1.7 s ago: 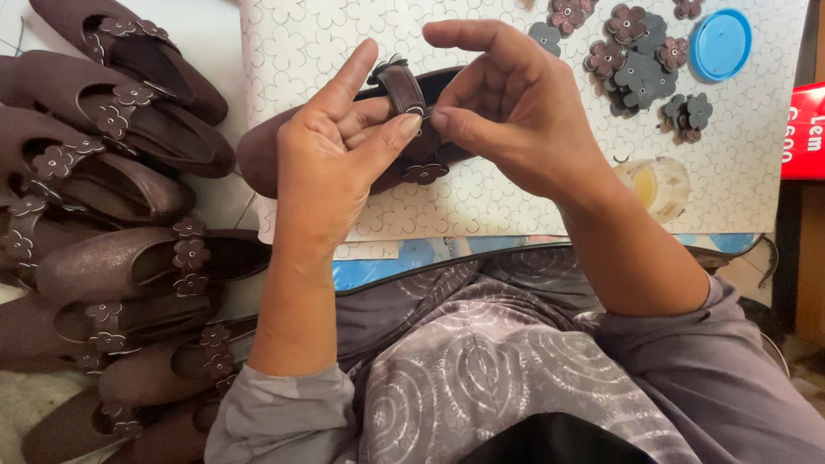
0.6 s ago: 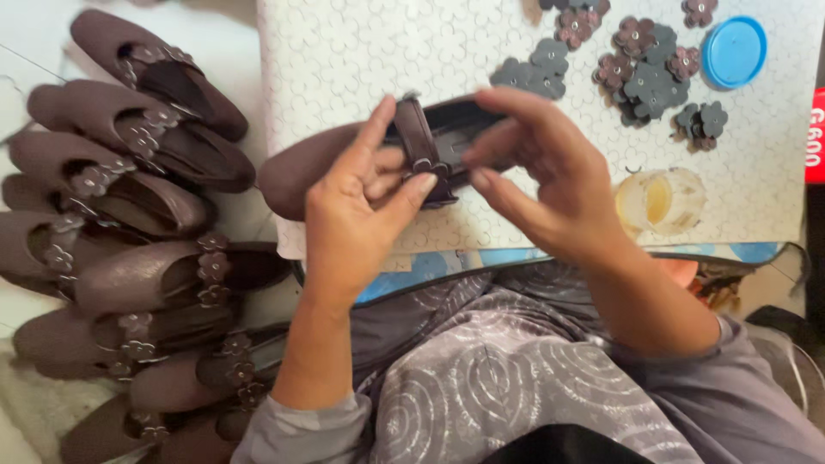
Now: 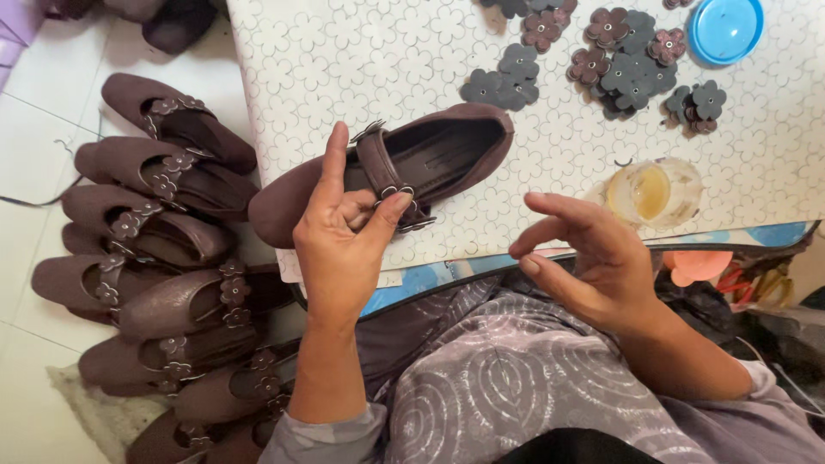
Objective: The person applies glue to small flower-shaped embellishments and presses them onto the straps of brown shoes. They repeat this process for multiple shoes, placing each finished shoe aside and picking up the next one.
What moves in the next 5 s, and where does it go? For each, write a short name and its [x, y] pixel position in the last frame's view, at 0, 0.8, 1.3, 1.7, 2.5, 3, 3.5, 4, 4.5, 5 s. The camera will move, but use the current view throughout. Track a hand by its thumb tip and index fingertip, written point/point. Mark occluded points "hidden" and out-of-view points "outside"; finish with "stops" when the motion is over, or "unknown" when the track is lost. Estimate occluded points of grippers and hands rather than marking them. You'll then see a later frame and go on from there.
small leather flower embellishment: [706, 101] [743, 108] [795, 112] [590, 252] [547, 223] [591, 246] [579, 255] [559, 244] [561, 242] [591, 256]
left hand: [405, 199]/[335, 130] [381, 216]/[315, 156] [393, 233]/[366, 214] [587, 250]/[586, 233] [550, 230]/[546, 198] [580, 250]/[578, 201] [568, 255]/[552, 201] [552, 241]/[546, 200] [555, 242]/[538, 197] [579, 257]/[563, 202]
right hand: [528, 265]/[534, 201] [738, 132]/[806, 52] [773, 133]/outside [676, 244]/[728, 189] [667, 252]/[703, 227] [647, 275]/[643, 254] [626, 273]/[619, 248] [626, 236]/[661, 199] [646, 268]/[685, 236] [624, 289]/[613, 258]

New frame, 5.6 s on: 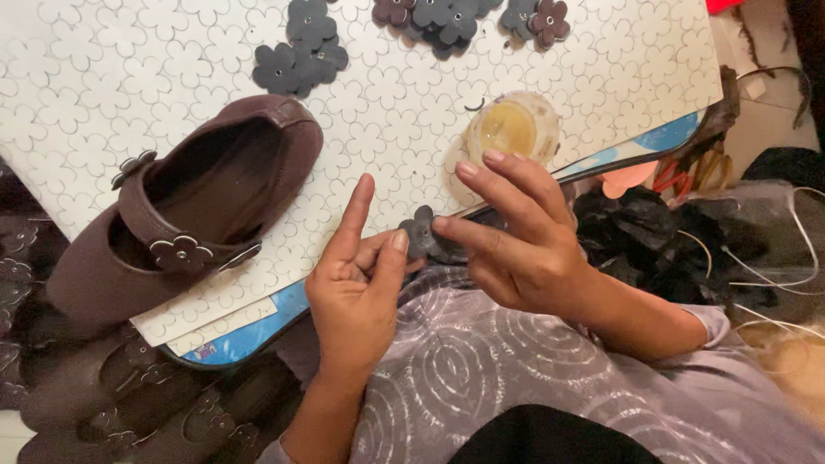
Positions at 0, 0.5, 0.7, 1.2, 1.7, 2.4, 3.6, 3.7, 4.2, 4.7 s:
brown shoe with flowered strap: [184, 210] [184, 210] [184, 210] [182, 198] [190, 236] [202, 238] [206, 227] [206, 228] [196, 211] [168, 203]
small leather flower embellishment: [421, 233] [381, 285] [337, 304] [257, 258] [227, 268] [230, 272] [206, 253] [204, 254] [162, 210] [113, 193]
left hand: [400, 239]/[367, 183] [356, 280]/[344, 217] [322, 298]/[329, 238] [90, 220]/outside [166, 281]/[76, 229] [207, 290]/[108, 235] [202, 255]/[131, 206] [199, 259]/[124, 206] [164, 223]/[100, 173] [145, 253]/[68, 183]
right hand: [477, 238]/[444, 219] [399, 263]/[379, 235] [358, 290]/[326, 248] [286, 247]/[254, 183] [255, 252]/[221, 198] [270, 257]/[259, 192] [253, 293]/[216, 169] [269, 292]/[229, 190] [252, 278]/[193, 200] [219, 218]/[115, 116]

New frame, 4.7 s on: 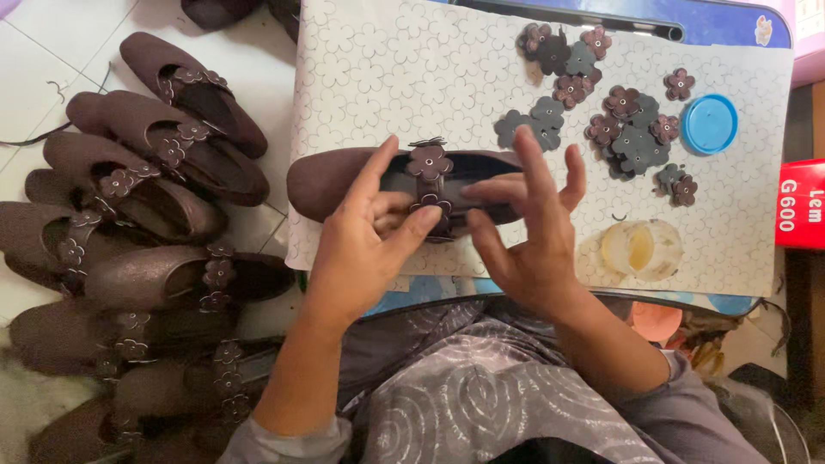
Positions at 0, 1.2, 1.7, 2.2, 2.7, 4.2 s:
brown shoe with flowered strap: [410, 184] [424, 214] [459, 220] [459, 219] [471, 198] [224, 334]
small leather flower embellishment: [429, 164] hidden [454, 205] [457, 207] [462, 188] [235, 353]
left hand: [431, 211]/[389, 141] [457, 193]/[423, 104] [450, 226]/[408, 133] [419, 219]/[399, 138] [437, 207]/[392, 136] [244, 347]/[190, 365]
right hand: [474, 214]/[530, 134] [555, 260]/[748, 168] [505, 257]/[593, 174] [498, 259]/[525, 139] [511, 249]/[605, 157] [522, 241]/[611, 194]

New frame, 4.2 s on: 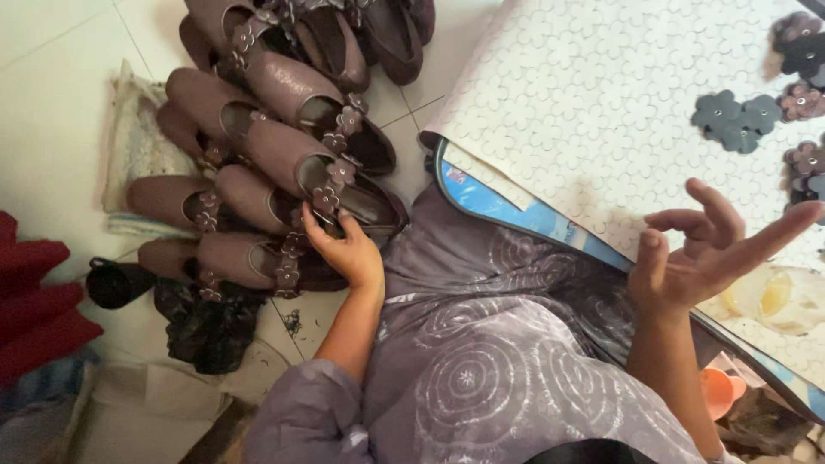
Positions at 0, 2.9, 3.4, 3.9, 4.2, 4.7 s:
brown strap shoe: hidden outside outside [622, 96] [602, 186] [602, 186]
brown strap shoe: hidden outside outside outside [636, 97] [617, 99]
left hand: [336, 196]/[288, 184] outside outside outside/[649, 11] [644, 88]/[650, 161] [595, 98]/[644, 33]

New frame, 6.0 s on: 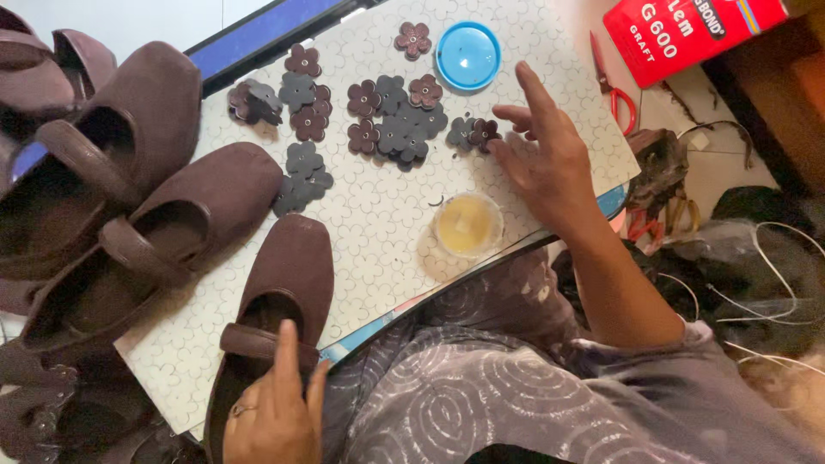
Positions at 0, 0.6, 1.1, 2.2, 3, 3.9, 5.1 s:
small leather flower embellishment: [483, 134] [517, 178] [456, 287] [396, 284] [432, 296] [437, 302] [435, 314]
brown strap shoe: [271, 335] [249, 307] stops
left hand: [316, 369]/[285, 340] [291, 341]/[241, 324] [447, 304]/[440, 283] [397, 294]/[380, 264] [413, 318]/[381, 265] [414, 320]/[366, 271] [413, 320]/[361, 272]
right hand: [495, 149]/[526, 71] [536, 182]/[595, 100] [487, 295]/[510, 225] [479, 303]/[490, 267] [461, 316]/[435, 305] [456, 309]/[430, 312] [474, 330]/[452, 319]

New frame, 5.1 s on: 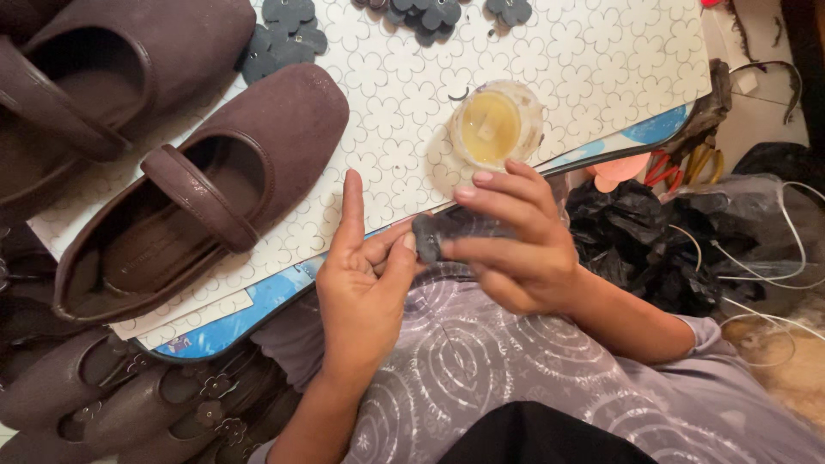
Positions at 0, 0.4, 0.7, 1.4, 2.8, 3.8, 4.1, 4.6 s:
small leather flower embellishment: [429, 238] [432, 258] [386, 269] [305, 280] [272, 278] [298, 278] [332, 290] [170, 384]
brown strap shoe: [204, 196] [204, 196] [204, 196] [256, 242] [249, 245] [269, 248] [288, 256] [156, 344]
left hand: [408, 238]/[350, 176] [404, 254]/[362, 183] [367, 263]/[344, 197] [289, 286]/[253, 281] [286, 283]/[268, 292] [321, 289]/[276, 306] [341, 292]/[311, 315] [177, 367]/[173, 356]
right hand: [479, 257]/[456, 241] [454, 238]/[458, 227] [404, 261]/[409, 255] [338, 264]/[294, 167] [296, 272]/[248, 165] [456, 292]/[489, 213] [499, 266]/[581, 188] [586, 123]/[704, 42]

